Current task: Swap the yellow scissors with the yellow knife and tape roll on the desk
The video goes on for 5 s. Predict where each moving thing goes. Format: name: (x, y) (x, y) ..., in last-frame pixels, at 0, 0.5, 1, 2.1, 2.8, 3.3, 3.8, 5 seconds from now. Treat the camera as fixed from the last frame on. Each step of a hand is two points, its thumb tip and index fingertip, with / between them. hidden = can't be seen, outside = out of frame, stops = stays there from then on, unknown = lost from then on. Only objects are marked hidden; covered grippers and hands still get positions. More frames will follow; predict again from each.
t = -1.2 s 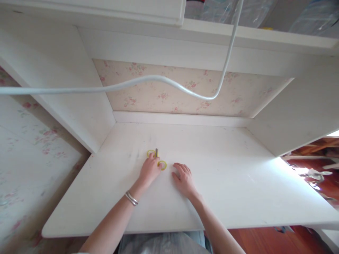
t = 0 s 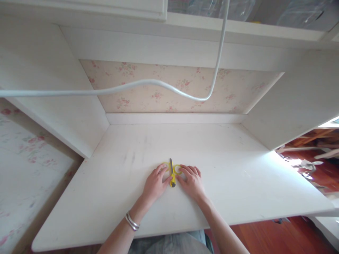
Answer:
yellowish clear tape roll: (165, 167) (165, 168) (165, 168) (177, 168) (178, 168) stops
left hand: (170, 177)/(169, 168) (169, 178)/(169, 169) (170, 178)/(169, 170) (177, 172)/(178, 173) (163, 172)/(166, 171) (163, 175)/(165, 174) stops

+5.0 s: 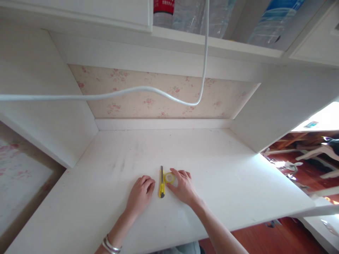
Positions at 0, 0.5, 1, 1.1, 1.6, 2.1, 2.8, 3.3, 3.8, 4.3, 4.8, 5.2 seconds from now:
yellow utility knife: (162, 182) (162, 179) (189, 173) (197, 171) (202, 171) (203, 176) stops
yellowish clear tape roll: (170, 177) (210, 168) (210, 169) (210, 169) stops
yellowish clear tape roll: (169, 180) (209, 171) (210, 172) stops
left hand: (154, 183)/(156, 184) (166, 184)/(160, 189) (192, 177)/(187, 179) (199, 177)/(194, 178) (209, 178)/(202, 178) (179, 178)/(175, 182) (155, 185)/(148, 197) (156, 191)/(153, 199) stops
right hand: (170, 184)/(170, 169) (211, 174)/(211, 163) (211, 176)/(212, 163) (216, 173)/(216, 163) (214, 176)/(211, 166) (220, 174)/(219, 167) (165, 186)/(169, 194) stops

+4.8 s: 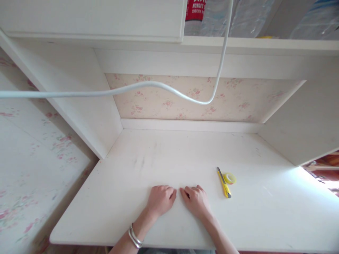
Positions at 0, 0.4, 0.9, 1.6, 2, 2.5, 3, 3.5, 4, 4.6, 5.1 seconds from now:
yellow utility knife: (224, 183) (224, 183) (224, 183) (224, 183) (220, 182) (177, 162) (139, 152) (139, 154) (139, 153) (137, 155) (139, 151)
yellowish clear tape roll: (230, 178) (230, 178) (230, 178) (230, 178) (230, 178) (230, 178) (206, 171) (146, 157) (141, 152) (137, 141) (137, 142)
yellowish clear tape roll: (229, 181) (229, 181) (229, 181) (229, 181) (229, 181) (230, 181) (205, 174) (147, 160) (142, 155) stops
left hand: (175, 190)/(172, 197) (175, 191)/(172, 197) (175, 191)/(172, 198) (229, 204)/(224, 193) (222, 197)/(221, 192) (174, 165)/(176, 164) (136, 157)/(138, 154) (135, 161)/(138, 156) (136, 160)/(138, 155) (140, 161)/(141, 159) (140, 161)/(141, 158)
right hand: (183, 188)/(186, 197) (183, 188)/(186, 197) (183, 189)/(186, 197) (239, 211)/(242, 222) (233, 191)/(241, 183) (225, 178)/(231, 172) (202, 172)/(208, 163) (145, 161)/(148, 151) (140, 157)/(143, 148) (138, 145)/(141, 139) (156, 150)/(157, 145)

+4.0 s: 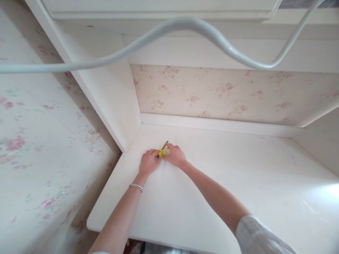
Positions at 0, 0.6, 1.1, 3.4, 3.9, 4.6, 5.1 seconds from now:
yellowish clear tape roll: (166, 150) (161, 139) stops
right hand: (164, 155)/(167, 146) (160, 142)/(163, 136) (181, 149)/(181, 143) unknown

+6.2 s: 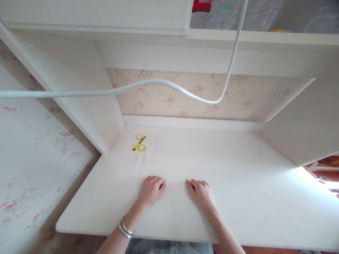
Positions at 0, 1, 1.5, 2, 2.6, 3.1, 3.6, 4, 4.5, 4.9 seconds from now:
yellow utility knife: (139, 144) (139, 144) (139, 144) (139, 144) (139, 144) (139, 144) (141, 142) (148, 153) (177, 174) (177, 175)
yellowish clear tape roll: (140, 138) (140, 138) (140, 138) (140, 138) (140, 138) (140, 138) (140, 137) (145, 149) (172, 165) (169, 167)
yellowish clear tape roll: (141, 148) (141, 148) (141, 148) (141, 148) (141, 148) (141, 148) (142, 147) (152, 159) (183, 176) (184, 172)
left hand: (164, 181)/(162, 187) (164, 181)/(162, 187) (164, 181)/(162, 187) (164, 182)/(163, 187) (164, 181)/(162, 187) (152, 160)/(152, 161) (143, 147)/(144, 140) (152, 157)/(151, 152) (178, 173)/(177, 167) (169, 174)/(171, 169)
right hand: (189, 181)/(192, 189) (189, 181)/(192, 189) (189, 181)/(192, 189) (189, 181)/(191, 189) (189, 181)/(191, 189) (190, 181)/(192, 189) (189, 180)/(192, 188) (189, 180)/(191, 188) (189, 184)/(182, 179) (186, 178)/(182, 175)

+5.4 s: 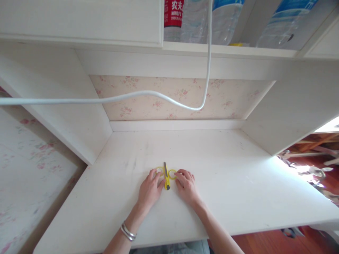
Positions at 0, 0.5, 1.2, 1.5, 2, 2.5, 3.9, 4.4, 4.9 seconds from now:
yellow utility knife: (167, 176) (167, 177) (167, 177) (167, 177) (167, 177) (167, 177) (167, 177) (167, 176) (199, 174)
yellowish clear tape roll: (160, 171) (159, 173) (159, 173) (169, 170) (174, 172) (173, 171) (213, 172) stops
yellowish clear tape roll: (172, 174) (172, 174) (174, 174) (174, 174) (174, 174) (173, 174) (212, 175) stops
left hand: (163, 180)/(163, 173) (160, 178)/(161, 175) (160, 177)/(161, 175) (168, 174)/(170, 171) (173, 176)/(175, 173) (154, 177)/(157, 176) (155, 183)/(158, 183) (169, 178)/(163, 184) (202, 179)/(195, 181)
right hand: (179, 179)/(174, 174) (178, 179)/(173, 174) (181, 176)/(178, 171) (184, 174)/(181, 171) (183, 176)/(180, 170) (177, 180)/(172, 172) (215, 177)/(213, 173) (225, 183)/(225, 181) (224, 186)/(223, 188)

